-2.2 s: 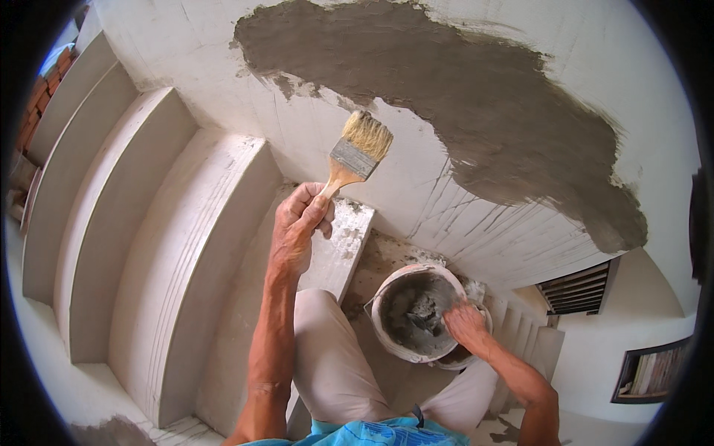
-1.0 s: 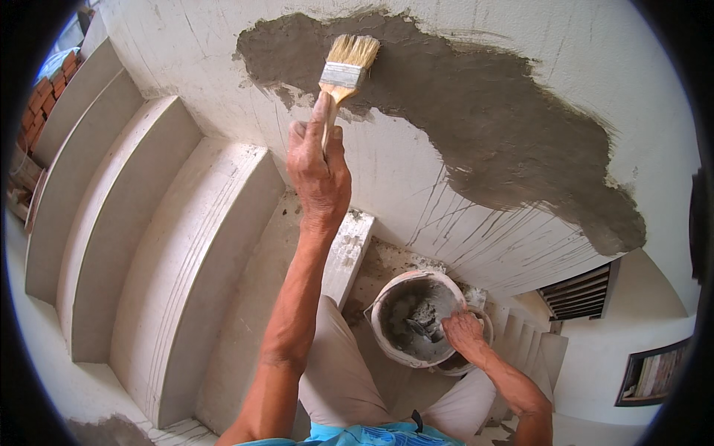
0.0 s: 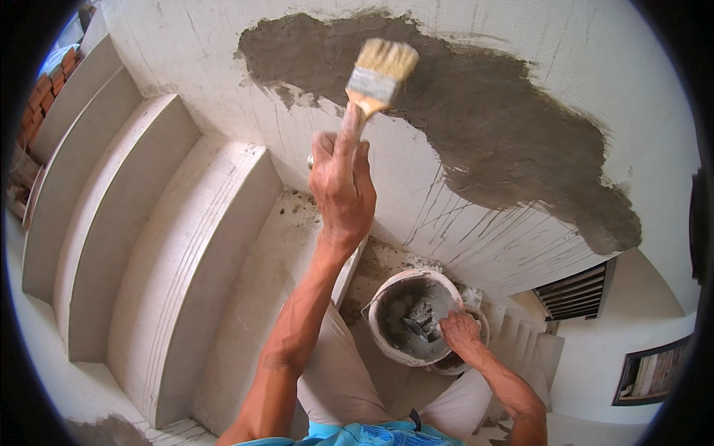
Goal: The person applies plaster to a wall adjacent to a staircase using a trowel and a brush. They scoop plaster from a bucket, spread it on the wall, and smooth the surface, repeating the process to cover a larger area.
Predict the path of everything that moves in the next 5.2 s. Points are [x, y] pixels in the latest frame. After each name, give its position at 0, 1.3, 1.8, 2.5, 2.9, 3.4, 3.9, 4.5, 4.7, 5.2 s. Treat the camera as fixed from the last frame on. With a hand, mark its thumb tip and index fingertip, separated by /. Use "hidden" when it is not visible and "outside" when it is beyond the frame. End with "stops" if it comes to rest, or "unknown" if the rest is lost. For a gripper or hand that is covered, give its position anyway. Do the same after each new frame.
wooden-handled paintbrush: [371, 88] [316, 65] [315, 97] [313, 58] [315, 84] [338, 107] [385, 110] [378, 109] [358, 58] [382, 61]
left hand: [358, 150]/[354, 110] [313, 124]/[302, 90] [315, 151]/[305, 119] [318, 113]/[305, 83] [309, 145]/[300, 111] [330, 162]/[324, 128] [359, 166]/[359, 131] [362, 161]/[362, 123] [360, 123]/[357, 80] [371, 128]/[373, 84]

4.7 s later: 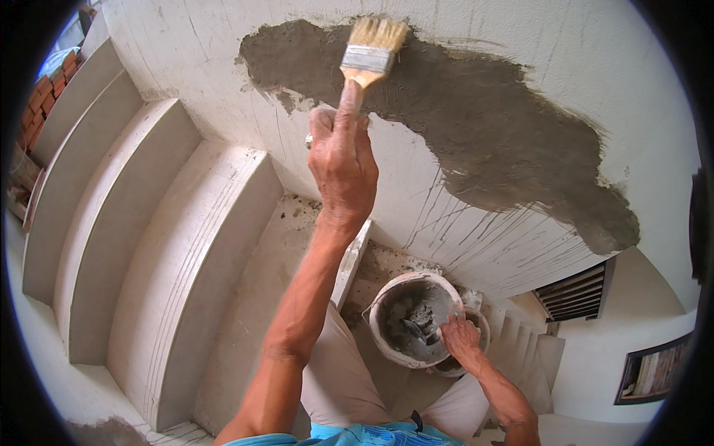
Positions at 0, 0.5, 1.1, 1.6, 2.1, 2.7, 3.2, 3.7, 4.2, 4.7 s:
wooden-handled paintbrush: [366, 62] [389, 65] [390, 68] [396, 95] [411, 115] [444, 105] [461, 118] [457, 156] [420, 160] [410, 161]
left hand: [368, 125]/[365, 84] [378, 130]/[380, 88] [379, 134]/[383, 92] [379, 160]/[381, 120] [390, 172]/[397, 133] [411, 166]/[431, 127] [428, 174]/[450, 137] [421, 204]/[445, 169] [394, 201]/[416, 172] [382, 201]/[401, 172]

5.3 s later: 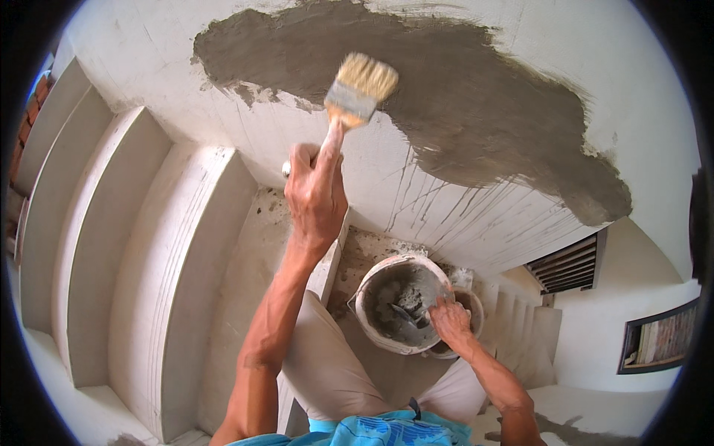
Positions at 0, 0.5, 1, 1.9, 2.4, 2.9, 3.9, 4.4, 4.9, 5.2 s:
wooden-handled paintbrush: [349, 103] [317, 121] [310, 139] [261, 67] [249, 81] [246, 93] [249, 123] [239, 113] [219, 96] [203, 91]
left hand: [336, 159]/[342, 123] [310, 171]/[308, 137] [301, 181]/[301, 151] [270, 122]/[260, 92] [260, 133]/[245, 102] [253, 143]/[241, 113] [250, 162]/[241, 134] [243, 148]/[234, 125] [227, 135]/[216, 112] [214, 129]/[200, 108]

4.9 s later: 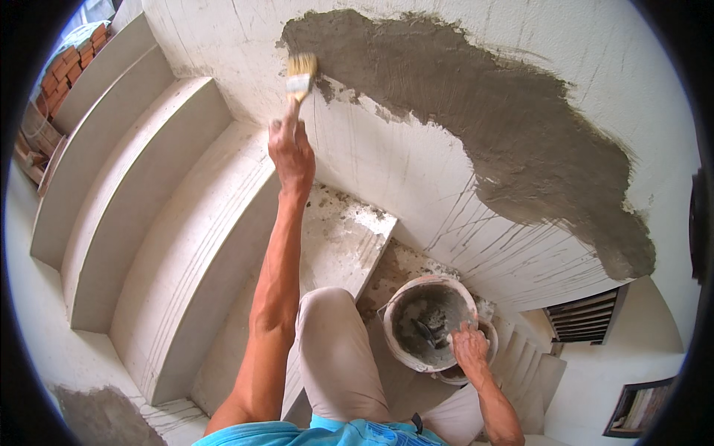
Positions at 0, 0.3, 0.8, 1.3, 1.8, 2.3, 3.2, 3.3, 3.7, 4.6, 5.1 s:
wooden-handled paintbrush: [298, 85] [283, 75] [279, 90] [242, 70] [266, 53] [266, 53] [207, 103] [214, 105] [238, 133] [247, 144] [253, 154]
left hand: [298, 124]/[292, 99] [287, 115]/[277, 91] [282, 125]/[275, 97] [252, 98]/[246, 74] [273, 90]/[270, 62] [273, 90]/[269, 60] [225, 131]/[213, 115] [233, 131]/[212, 114] [269, 167]/[240, 152] [272, 172]/[248, 159] [271, 175]/[256, 164]
right hand: [455, 342]/[457, 338] [455, 343]/[458, 339] [455, 343]/[458, 339] [454, 343]/[457, 338] [453, 343]/[457, 339] [454, 342]/[457, 338] [459, 339]/[462, 334] [462, 341]/[464, 335] [457, 338]/[458, 337] [464, 352]/[461, 340] [462, 368]/[468, 348]

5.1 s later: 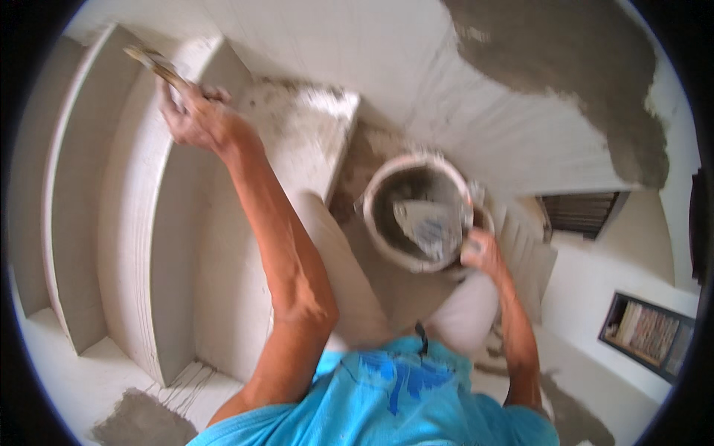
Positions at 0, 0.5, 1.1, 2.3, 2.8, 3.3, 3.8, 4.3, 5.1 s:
wooden-handled paintbrush: [160, 69] [158, 78] [171, 70] [177, 72] [174, 73] [175, 73] [178, 70] [178, 71] [184, 66]
wooden-handled metal trowel: [437, 231] [447, 194] outside outside outside outside outside outside outside
left hand: [186, 82]/[169, 79] [189, 93]/[171, 90] [198, 93]/[181, 86] [203, 94]/[186, 86] [200, 95]/[184, 88] [200, 95]/[184, 88] [203, 94]/[187, 86] stops
right hand: [460, 263]/[463, 239] [456, 227]/[467, 217] [361, 18]/[355, 32] outside outside outside outside outside/[290, 1] outside/[362, 2]

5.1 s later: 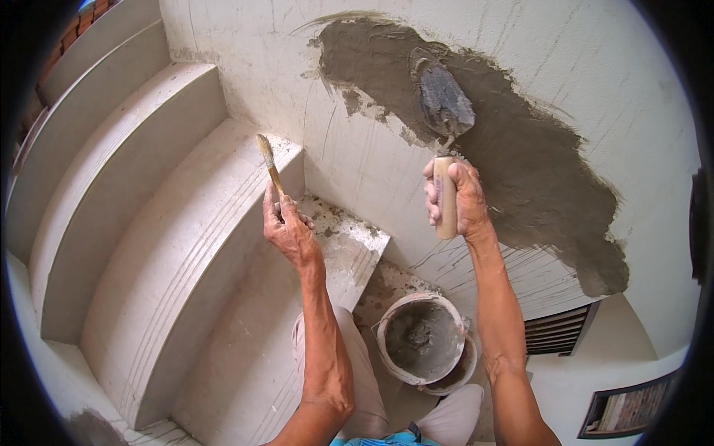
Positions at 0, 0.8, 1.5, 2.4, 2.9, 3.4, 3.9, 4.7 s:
wooden-handled metal trowel: [447, 124] [486, 136] [469, 119] [436, 133] [460, 145] [493, 138] [505, 147] [461, 121]
right hand: [456, 162]/[427, 177] [501, 182]/[459, 190] [474, 163]/[452, 163] [440, 183]/[426, 180] [457, 195]/[442, 189] [485, 187]/[464, 182] [512, 197]/[474, 191] [458, 156]/[437, 165]

